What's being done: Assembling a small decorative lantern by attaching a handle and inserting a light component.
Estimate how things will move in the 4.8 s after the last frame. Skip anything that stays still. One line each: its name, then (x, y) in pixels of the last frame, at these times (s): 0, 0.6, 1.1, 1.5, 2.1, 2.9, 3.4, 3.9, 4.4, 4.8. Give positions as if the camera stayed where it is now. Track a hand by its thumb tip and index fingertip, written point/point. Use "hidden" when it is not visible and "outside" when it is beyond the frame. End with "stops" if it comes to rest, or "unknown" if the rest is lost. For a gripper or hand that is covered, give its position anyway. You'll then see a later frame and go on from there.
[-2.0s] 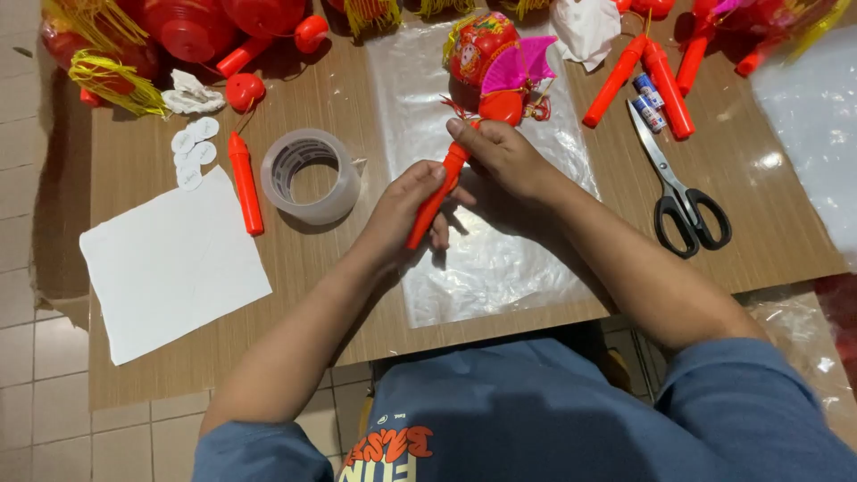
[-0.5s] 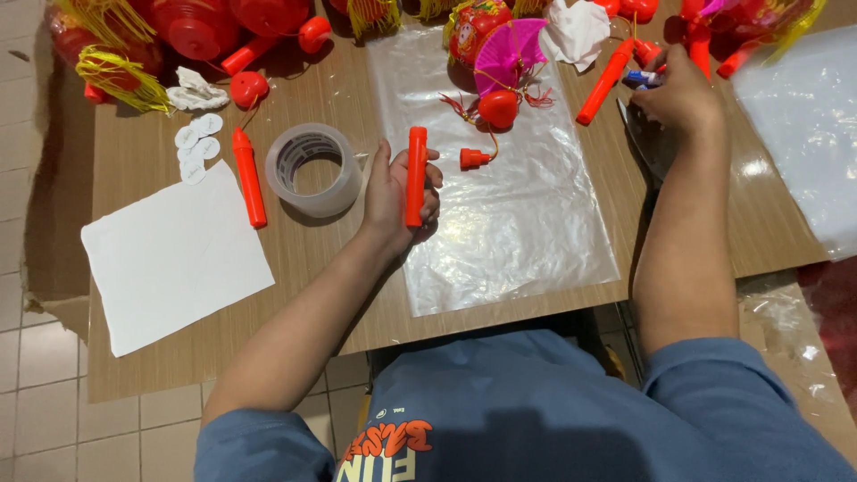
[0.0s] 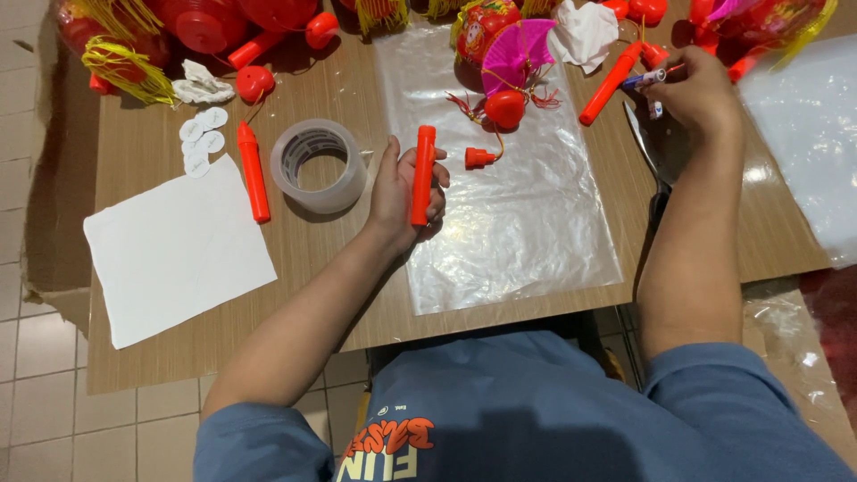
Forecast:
red tube lantern handle: (423, 175) (423, 178) (455, 176) stops
blue and white battery: (645, 79) (640, 83) (572, 78) (507, 141) (501, 144) (490, 153) hidden hidden hidden hidden
blue and white battery: (655, 107) (614, 117) (578, 125) (544, 133) (535, 139) (535, 143) (531, 160) (522, 162) (511, 150) (505, 147)
left hand: (393, 137)/(443, 160) (393, 137)/(443, 160) (471, 187)/(471, 166) (475, 188)/(470, 167) (476, 184)/(466, 161) (477, 187)/(467, 174) (469, 177)/(472, 161) (474, 185)/(474, 164) (471, 186)/(466, 161) (472, 182)/(463, 158)
right hand: (647, 92)/(658, 76) (651, 73)/(649, 79) (578, 77)/(581, 69) (507, 146)/(507, 133) (505, 153)/(496, 135) (510, 118)/(497, 107) (503, 138)/(480, 137) (505, 145)/(496, 117) (513, 168)/(515, 141) (496, 158)/(490, 142)

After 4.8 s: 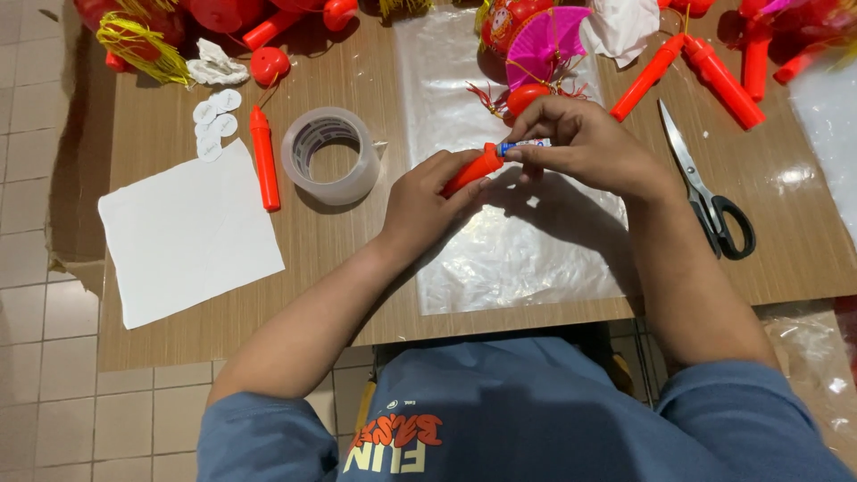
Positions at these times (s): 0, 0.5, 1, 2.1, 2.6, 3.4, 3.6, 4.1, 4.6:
red tube lantern handle: (470, 174) (467, 169) (458, 161) (465, 163) (466, 169) (467, 157) (467, 158) (465, 160) (468, 177)
red lantern with pink canopy: (533, 39) (533, 39) (533, 39) (533, 39) (528, 44) (497, 61) stops
small red handle cap: (491, 149) (491, 149) (491, 149) (495, 154) (495, 160) (487, 152) (487, 152) (495, 149) (494, 167)
blue and white battery: (524, 147) (508, 140) (483, 138) hidden hidden hidden hidden hidden hidden
left hand: (487, 181)/(479, 154) (480, 177)/(480, 153) (473, 165)/(476, 141) (475, 174)/(473, 147) (476, 174)/(475, 157) (473, 170)/(475, 142) (474, 170)/(478, 146) (468, 164)/(479, 144) (475, 176)/(493, 171)
right hand: (513, 158)/(508, 139) (521, 116)/(521, 103) (522, 115)/(519, 106) (498, 168)/(487, 140) (498, 170)/(490, 151) (486, 141)/(491, 161) (483, 146)/(484, 158) (492, 158)/(477, 145) (497, 185)/(488, 159)

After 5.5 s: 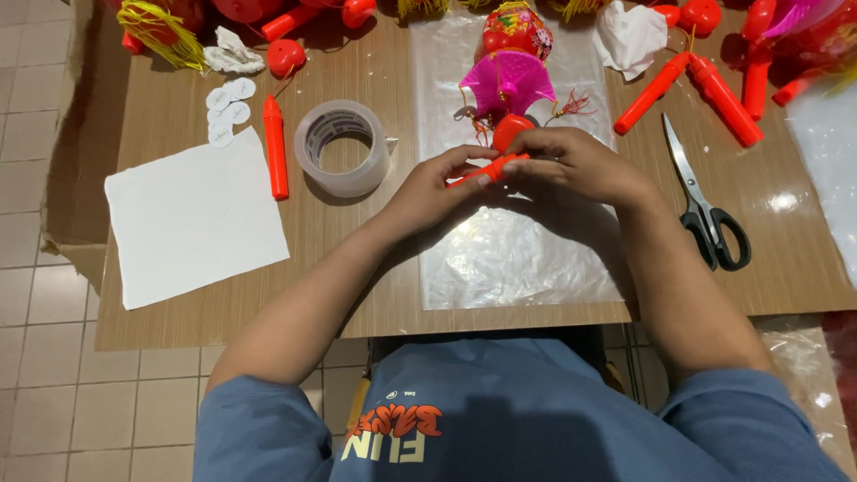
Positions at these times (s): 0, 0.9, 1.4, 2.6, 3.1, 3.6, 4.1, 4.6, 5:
red tube lantern handle: (478, 175) (474, 175) (448, 157) (463, 145) (462, 140) (466, 143) stops
red lantern with pink canopy: (512, 64) (496, 57) (472, 63) (465, 69) stops
small red handle cap: (510, 162) (507, 140) (432, 92) (419, 106) stops
left hand: (493, 181)/(503, 152) (478, 161)/(498, 134) (433, 124)/(426, 99) (418, 110)/(437, 96) (423, 112)/(438, 96) (419, 112)/(438, 95) (424, 108)/(443, 95) stops
right hand: (506, 169)/(501, 164) (521, 126)/(514, 102) (484, 165)/(477, 148) (464, 175)/(464, 155) (473, 164)/(464, 146) (481, 148)/(460, 153) (479, 140)/(464, 176) (469, 156)/(457, 156) (463, 172)/(457, 149)

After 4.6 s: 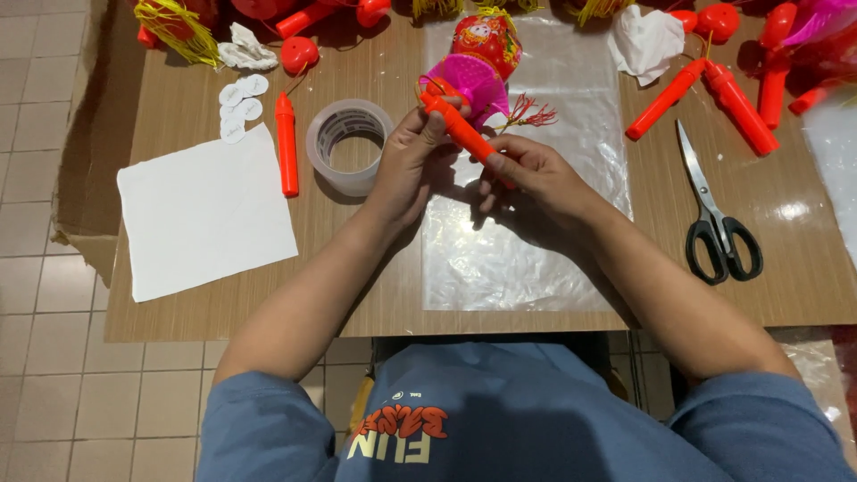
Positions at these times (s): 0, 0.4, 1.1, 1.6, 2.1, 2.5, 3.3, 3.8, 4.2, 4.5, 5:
red tube lantern handle: (479, 147) (482, 147) (492, 148) (491, 152) (478, 152) (501, 184) (510, 161) (525, 152) (560, 122) (569, 118) (569, 119)
red lantern with pink canopy: (477, 68) (478, 67) (478, 67) (477, 67) (493, 69) (489, 69) (497, 63) (497, 62) (511, 52) stops
small red handle cap: (435, 103) (436, 104) (439, 108) (440, 105) (435, 115) (464, 132) (477, 106) (495, 95) (549, 63) (562, 55) (559, 56)
left hand: (440, 108)/(457, 99) (441, 107)/(455, 97) (444, 107)/(454, 103) (446, 109)/(461, 103) (436, 107)/(448, 104) (464, 124)/(483, 108) (446, 121)/(472, 117) (443, 120)/(473, 120) (442, 120)/(474, 124) stops
right hand: (483, 157)/(471, 156) (476, 173)/(471, 149) (484, 164)/(485, 140) (497, 153)/(476, 161) (483, 165)/(473, 162) (483, 163)/(466, 170) (493, 140)/(464, 130) (519, 128)/(493, 134) (566, 100)/(547, 116) (577, 94)/(565, 111) (577, 95)/(560, 111)

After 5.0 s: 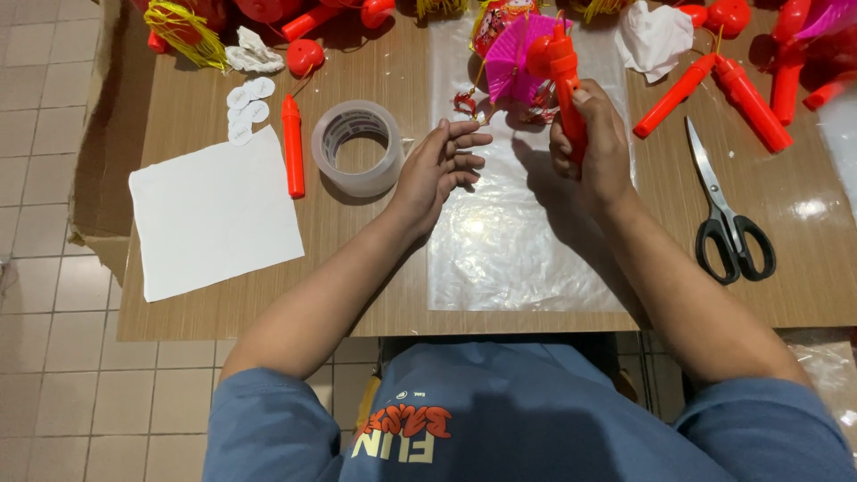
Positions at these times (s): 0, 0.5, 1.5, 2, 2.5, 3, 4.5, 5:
red tube lantern handle: (572, 118) (564, 124) (523, 145) (508, 166) (496, 162) (513, 185) (506, 177) (498, 165)
red lantern with pink canopy: (518, 50) (516, 52) (510, 55) (502, 57) (492, 67) (491, 68) (486, 70) (481, 72)
small red handle cap: (561, 55) (555, 64) (498, 101) (475, 130) (458, 133) (465, 143) (466, 133) (458, 133)
left hand: (444, 121)/(476, 127) (444, 122)/(477, 127) (447, 120)/(480, 124) (472, 126)/(488, 108) (477, 129)/(486, 119) (485, 141)/(498, 131) (472, 133)/(491, 123) (470, 129)/(478, 121)
right hand: (579, 94)/(563, 110) (571, 89)/(551, 124) (519, 123)/(507, 148) (499, 148)/(493, 164) (479, 154)/(482, 166) (503, 151)/(497, 197) (491, 158)/(481, 186) (475, 171)/(491, 161)

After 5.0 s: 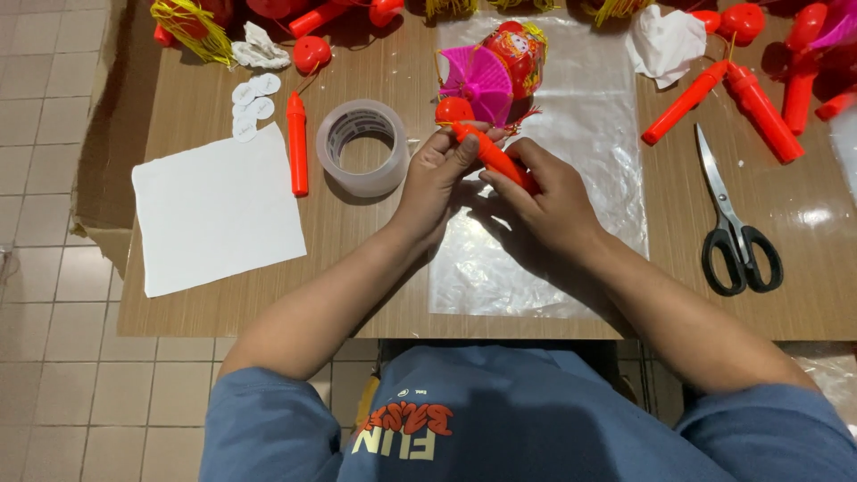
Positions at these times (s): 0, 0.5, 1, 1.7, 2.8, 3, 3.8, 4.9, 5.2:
red tube lantern handle: (506, 167) (507, 167) (519, 181) (508, 166) (547, 123) (525, 135) (554, 118) (532, 139) (532, 138)
small red handle cap: (467, 134) (462, 135) (475, 128) (465, 129) (491, 205) stops
blue and white battery: hidden hidden hidden hidden (506, 108) (485, 142) (479, 156) (491, 175) (491, 176)
left hand: (479, 131)/(487, 123) (482, 132)/(481, 128) (471, 122)/(489, 112) (470, 126)/(465, 131) (495, 153)/(485, 182) (445, 119)/(501, 149) (445, 115)/(502, 130) (463, 128)/(512, 150) (463, 129)/(513, 153)
right hand: (483, 173)/(499, 163) (491, 178)/(511, 166) (506, 132)/(518, 209) (489, 179)/(509, 169) (535, 134)/(544, 111) (532, 141)/(533, 121) (557, 124)/(551, 101) (516, 161)/(513, 134) (539, 142)/(516, 132)

